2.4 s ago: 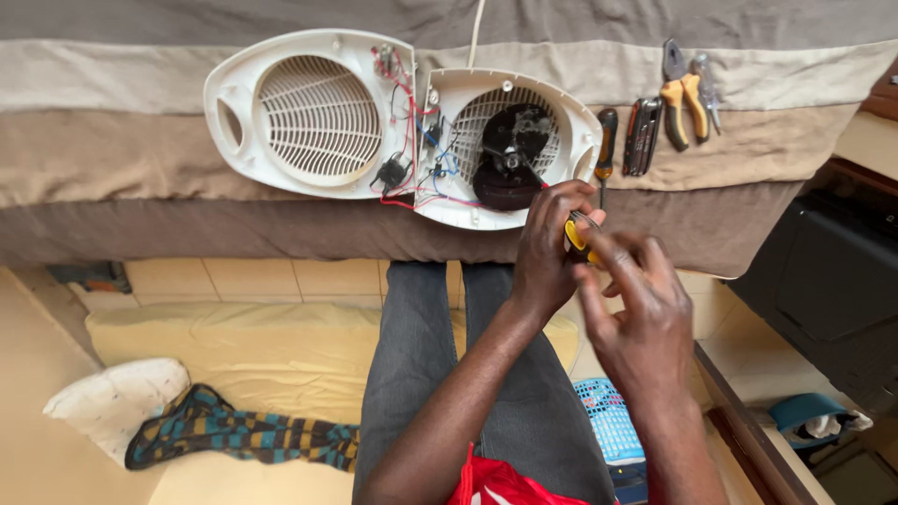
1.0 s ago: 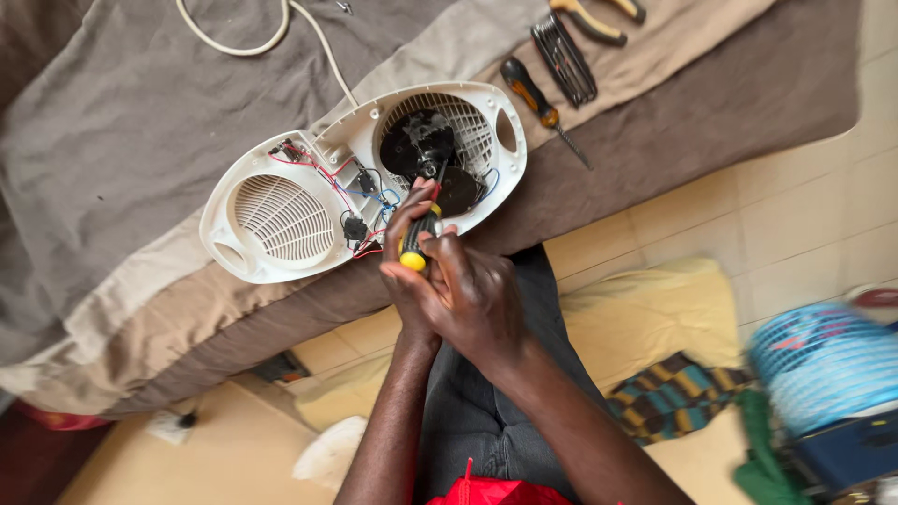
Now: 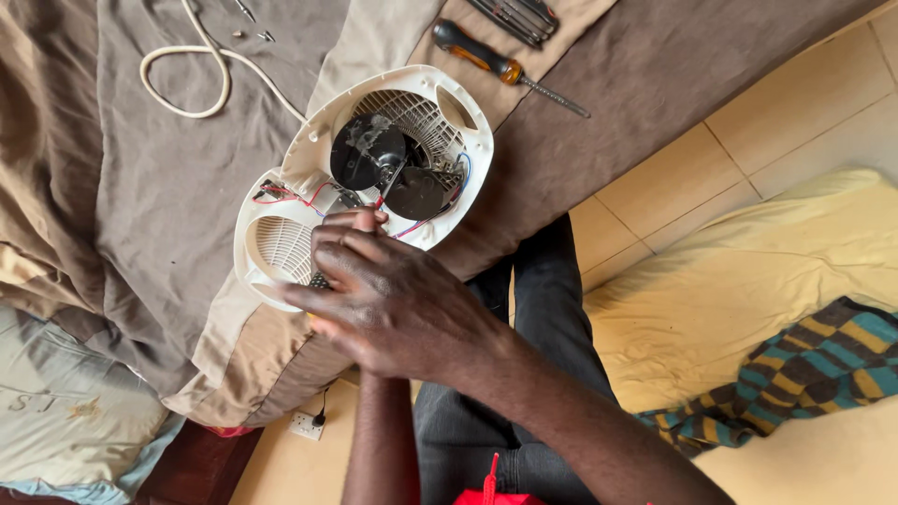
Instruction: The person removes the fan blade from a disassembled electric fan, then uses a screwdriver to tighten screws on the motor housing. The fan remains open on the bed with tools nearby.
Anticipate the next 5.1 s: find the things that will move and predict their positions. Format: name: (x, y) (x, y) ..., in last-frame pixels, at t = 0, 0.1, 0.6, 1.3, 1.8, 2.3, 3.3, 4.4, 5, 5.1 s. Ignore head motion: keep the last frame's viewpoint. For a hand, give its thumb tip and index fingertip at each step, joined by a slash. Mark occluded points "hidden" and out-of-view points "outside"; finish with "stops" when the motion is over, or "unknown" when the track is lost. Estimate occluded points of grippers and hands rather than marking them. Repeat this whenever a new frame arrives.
yellow and black screwdriver with red shaft: (356, 238) (359, 244) (366, 240) (347, 247) (359, 240) (356, 242) (363, 252) (347, 228) (337, 232) (342, 234)
left hand: (394, 232)/(368, 248) (392, 233)/(368, 249) (393, 221)/(380, 240) (378, 224)/(351, 230) (383, 219)/(373, 229) (380, 216)/(371, 234) (396, 225)/(388, 227) (383, 200)/(371, 203) (372, 187)/(364, 198) (376, 187)/(366, 202)
right hand: (318, 332)/(294, 285) (310, 328)/(303, 280) (308, 323)/(329, 274) (317, 333)/(288, 300) (299, 334)/(303, 276) (299, 319)/(297, 265) (314, 328)/(294, 283) (319, 306)/(306, 271) (306, 319)/(287, 258) (307, 318)/(281, 276)

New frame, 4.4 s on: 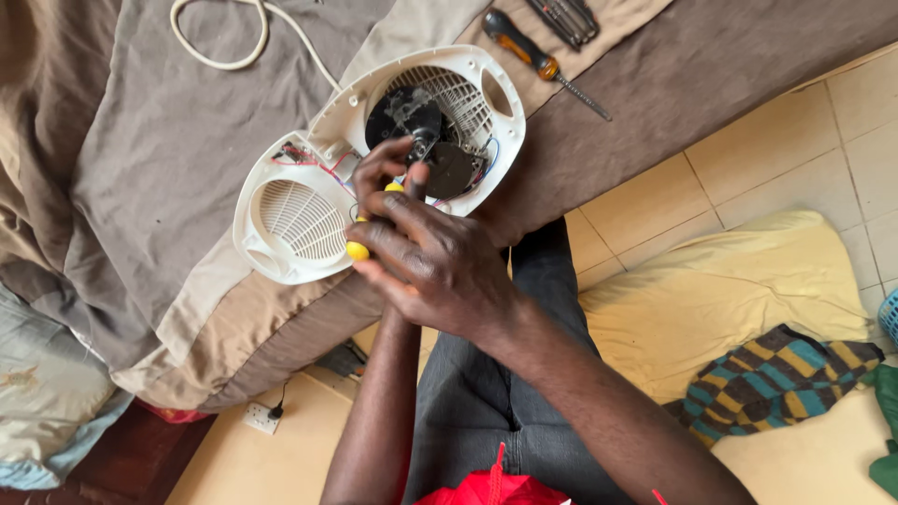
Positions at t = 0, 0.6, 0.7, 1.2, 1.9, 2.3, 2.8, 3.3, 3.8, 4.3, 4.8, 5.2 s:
yellow and black screwdriver with red shaft: (391, 194) (382, 196) (386, 198) (386, 198) (380, 193) (384, 197) (394, 188) (376, 205) (374, 185) (398, 191) (408, 189) (398, 196)
left hand: (426, 172)/(409, 177) (413, 161)/(403, 172) (417, 162)/(405, 176) (423, 173)/(401, 182) (421, 163)/(401, 169) (410, 168)/(410, 176) (419, 178)/(423, 170) (381, 174)/(409, 163) (395, 192)/(404, 160) (375, 224)/(399, 180) (406, 197)/(401, 170) (408, 200)/(393, 170)
right hand: (359, 264)/(355, 225) (349, 272)/(343, 208) (351, 271)/(337, 224) (340, 266)/(346, 215) (347, 266)/(333, 227) (343, 260)/(340, 215) (351, 237)/(357, 195) (336, 254)/(350, 179) (349, 243)/(351, 185) (360, 253)/(352, 211) (360, 241)/(360, 209) (366, 251)/(368, 209)

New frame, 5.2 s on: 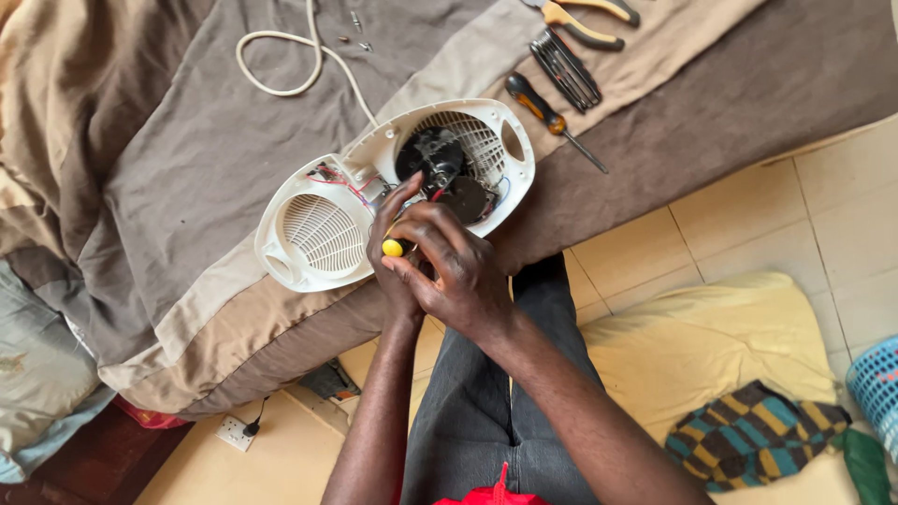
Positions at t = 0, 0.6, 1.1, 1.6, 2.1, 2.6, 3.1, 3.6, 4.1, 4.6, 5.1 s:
yellow and black screwdriver with red shaft: (418, 215) (411, 210) (417, 208) (421, 215) (412, 214) (414, 207) (427, 211) (417, 204) (418, 207) (436, 213) (434, 206)
left hand: (426, 219)/(415, 192) (411, 228)/(401, 208) (415, 233)/(385, 219) (425, 237)/(398, 224) (418, 237)/(392, 222) (418, 230)/(393, 208) (433, 227)/(404, 214) (420, 229)/(395, 215) (416, 228)/(394, 213) (415, 226)/(395, 208) (425, 223)/(398, 202)
right hand: (386, 260)/(393, 223) (372, 274)/(370, 238) (374, 264)/(373, 230) (380, 276)/(385, 229) (380, 256)/(400, 210) (373, 269)/(372, 227) (383, 270)/(380, 242) (375, 262)/(392, 220) (377, 273)/(384, 228) (393, 257)/(409, 206) (385, 254)/(399, 206)

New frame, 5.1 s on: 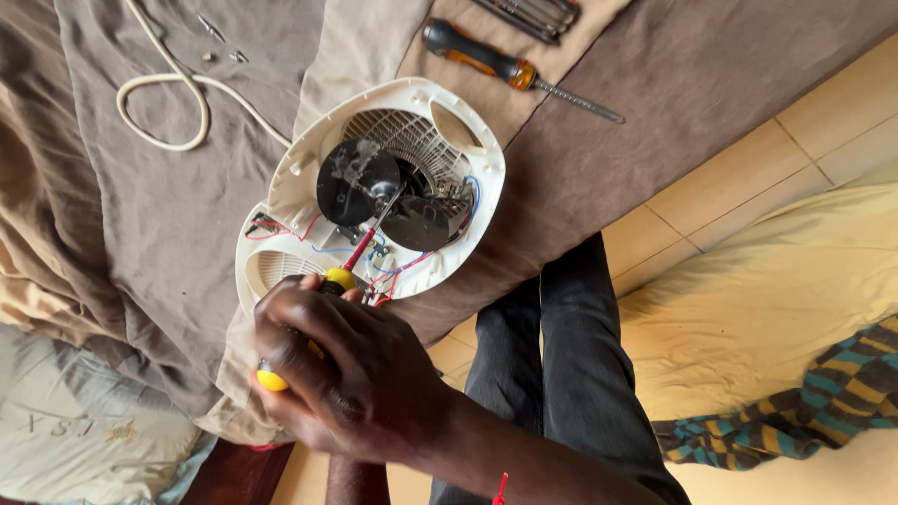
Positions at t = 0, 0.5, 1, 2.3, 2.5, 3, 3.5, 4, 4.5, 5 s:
yellow and black screwdriver with red shaft: (337, 283) (312, 311) (321, 313) (318, 279) (308, 281) (328, 303) (307, 306) (293, 314) (309, 326) (297, 315)
left hand: (337, 304)/(291, 285) (322, 324)/(275, 300) (313, 336)/(309, 296) (346, 270)/(319, 238) (314, 279)/(302, 244) (344, 309)/(315, 257) (306, 307)/(305, 279) (337, 311)/(317, 299) (334, 327)/(321, 327) (347, 282)/(328, 308)
right hand: (268, 398)/(248, 343) (254, 434)/(240, 412) (282, 410)/(270, 375) (313, 338)/(266, 315) (304, 359)/(258, 341) (274, 391)/(251, 372) (248, 414)/(241, 372) (230, 460)/(197, 419) (223, 440)/(180, 422) (221, 420)/(201, 402)

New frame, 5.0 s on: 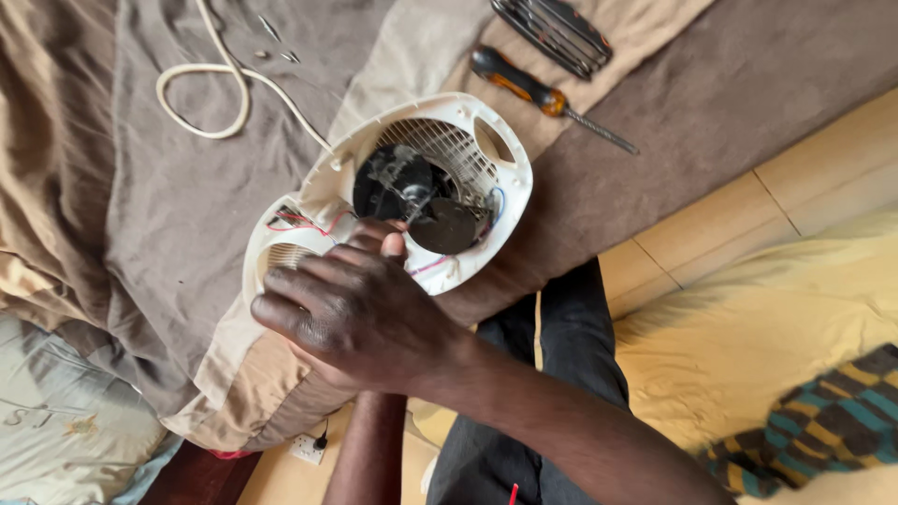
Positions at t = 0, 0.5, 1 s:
left hand: (410, 243)/(386, 266) (413, 233)/(371, 215) (440, 227)/(360, 184)
right hand: (294, 342)/(285, 320) (317, 328)/(266, 313) (318, 357)/(305, 320)

